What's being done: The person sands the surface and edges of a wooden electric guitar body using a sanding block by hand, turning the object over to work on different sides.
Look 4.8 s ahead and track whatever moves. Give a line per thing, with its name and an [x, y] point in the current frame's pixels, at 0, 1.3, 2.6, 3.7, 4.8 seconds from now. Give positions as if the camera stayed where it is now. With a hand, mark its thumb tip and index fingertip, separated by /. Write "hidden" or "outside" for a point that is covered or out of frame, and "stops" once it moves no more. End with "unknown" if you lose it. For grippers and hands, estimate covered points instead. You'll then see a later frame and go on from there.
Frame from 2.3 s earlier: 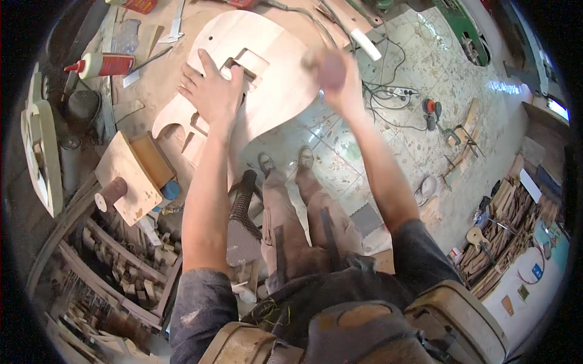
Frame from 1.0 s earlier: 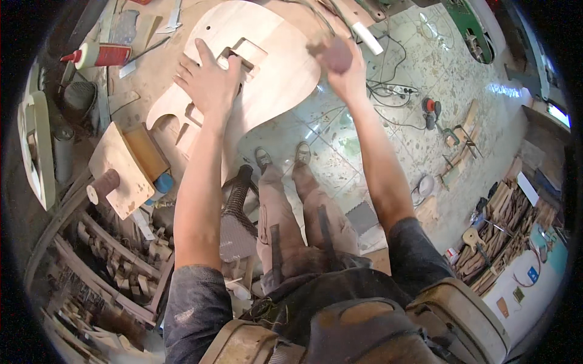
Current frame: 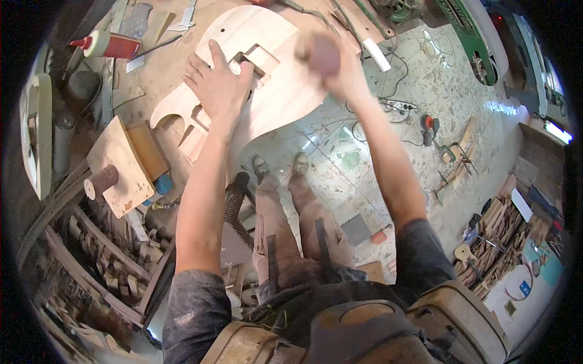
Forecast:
pale wooden electric guitar body: [240, 76] [228, 84] [234, 80] stops
sanding block with reddish sandpaper: [319, 53] [302, 100] [303, 76] [303, 53] [301, 88]
right hand: [315, 79]/[319, 44] [305, 111]/[307, 72] [305, 90]/[312, 57] [302, 67]/[318, 40] [299, 96]/[306, 63]

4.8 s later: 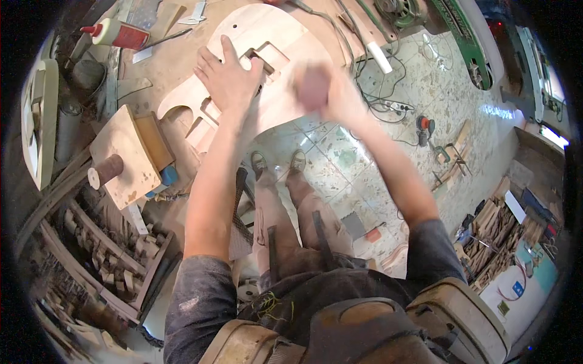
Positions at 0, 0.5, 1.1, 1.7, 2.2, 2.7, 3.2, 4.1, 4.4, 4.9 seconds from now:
sanding block with reddish sandpaper: [311, 86] [337, 33] [326, 89] [323, 119] [345, 62] [311, 158] [327, 193] [328, 201] [330, 188] [330, 182]
left hand: [255, 59]/[222, 37] [262, 59]/[230, 36] [259, 58]/[226, 35] [251, 63]/[219, 41] [253, 60]/[220, 38] [249, 58]/[220, 35] [322, 185]/[321, 158] [331, 212]/[332, 200] [320, 193]/[313, 170] [315, 183]/[305, 155]
right hand: [308, 93]/[317, 63] [326, 54]/[341, 33] [325, 85]/[334, 61] [319, 98]/[337, 76] [327, 77]/[344, 60] [305, 161]/[314, 144] [342, 180]/[320, 179] [315, 200]/[337, 166] [320, 191]/[326, 161] [325, 189]/[325, 163]

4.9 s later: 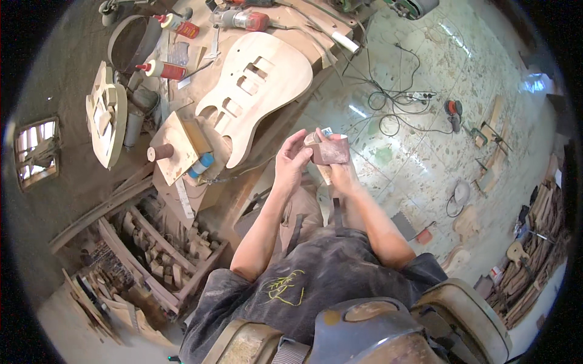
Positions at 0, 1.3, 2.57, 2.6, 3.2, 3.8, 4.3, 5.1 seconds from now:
sanding block with reddish sandpaper: [327, 148] [298, 35] [303, 109] [304, 96] [302, 79] [314, 44] [304, 98] [320, 65]
left hand: [311, 149]/[303, 130] [268, 54]/[243, 45] [267, 55]/[241, 46] [267, 55]/[241, 46] [264, 58]/[239, 49] [267, 54]/[243, 45] stops
right hand: [323, 155]/[318, 132] [293, 56]/[287, 48] [296, 82]/[291, 70] [297, 80]/[291, 67] [296, 70]/[294, 64] [304, 70]/[302, 53] [299, 87]/[296, 74] [312, 66]/[310, 57]

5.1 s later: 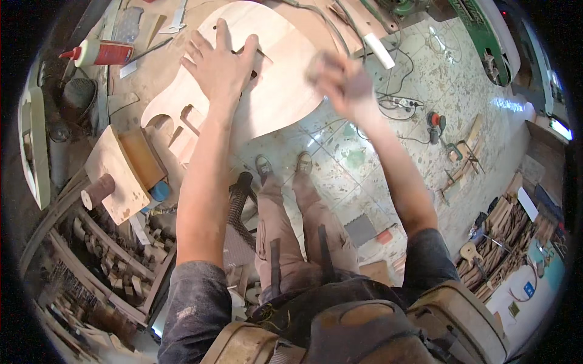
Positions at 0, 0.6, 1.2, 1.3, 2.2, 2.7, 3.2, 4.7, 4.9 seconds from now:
sanding block with reddish sandpaper: [332, 73] [318, 112] [324, 116] [335, 101] [326, 114] [326, 76] [327, 23] [328, 32] [304, 115]
right hand: [322, 73]/[320, 57] [311, 106]/[310, 86] [316, 109]/[314, 94] [324, 106]/[322, 87] [315, 110]/[313, 95] [313, 85]/[314, 66] [309, 46]/[307, 33] [307, 58]/[302, 43] [299, 93]/[296, 74]

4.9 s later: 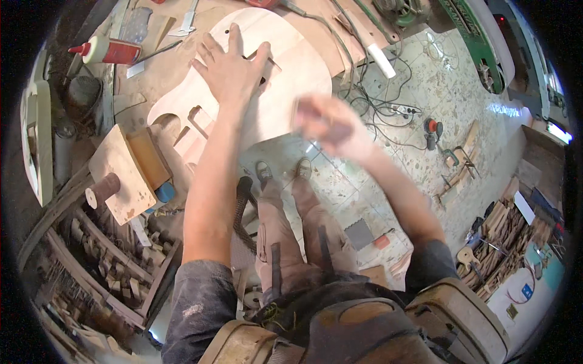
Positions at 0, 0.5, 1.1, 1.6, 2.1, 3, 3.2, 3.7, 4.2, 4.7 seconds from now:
pale wooden electric guitar body: [242, 85] [243, 85] [244, 86] [254, 83] [251, 84] [246, 85] [245, 87] [245, 86] [245, 85] hidden
sanding block with reddish sandpaper: [316, 119] [349, 45] [327, 118] [355, 66] [333, 117] [335, 85] [328, 93] [304, 142] [314, 96] [350, 47]
right hand: [312, 98]/[310, 79] [325, 66]/[326, 58] [320, 111]/[314, 97] [330, 89]/[329, 71] [318, 117]/[320, 100] [320, 87]/[324, 74] [314, 101]/[317, 80] [303, 115]/[295, 91] [305, 100]/[304, 84] [321, 69]/[324, 49]

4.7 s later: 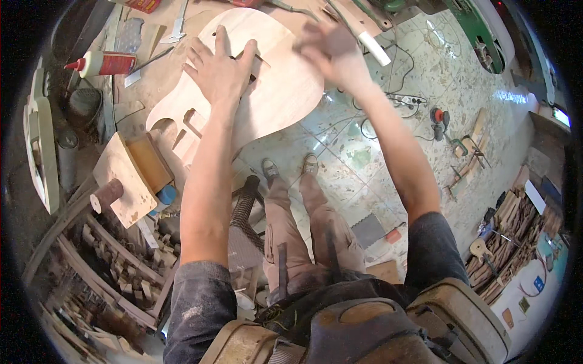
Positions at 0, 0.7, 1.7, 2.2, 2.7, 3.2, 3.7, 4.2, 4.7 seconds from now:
pale wooden electric guitar body: hidden hidden [222, 96] [224, 98] [212, 85] [242, 101] [238, 107] [253, 109] [250, 113]
sanding block with reddish sandpaper: [323, 40] [309, 108] [308, 105] [373, 217] [357, 230] [377, 197] [324, 140] [349, 80] [313, 131]
right hand: [297, 66]/[298, 46] [300, 107]/[297, 88] [288, 120]/[293, 97] [369, 211]/[367, 213] [352, 225]/[356, 227] [365, 193]/[364, 191] [308, 146]/[315, 131] [328, 87]/[336, 85] [303, 123]/[311, 113]

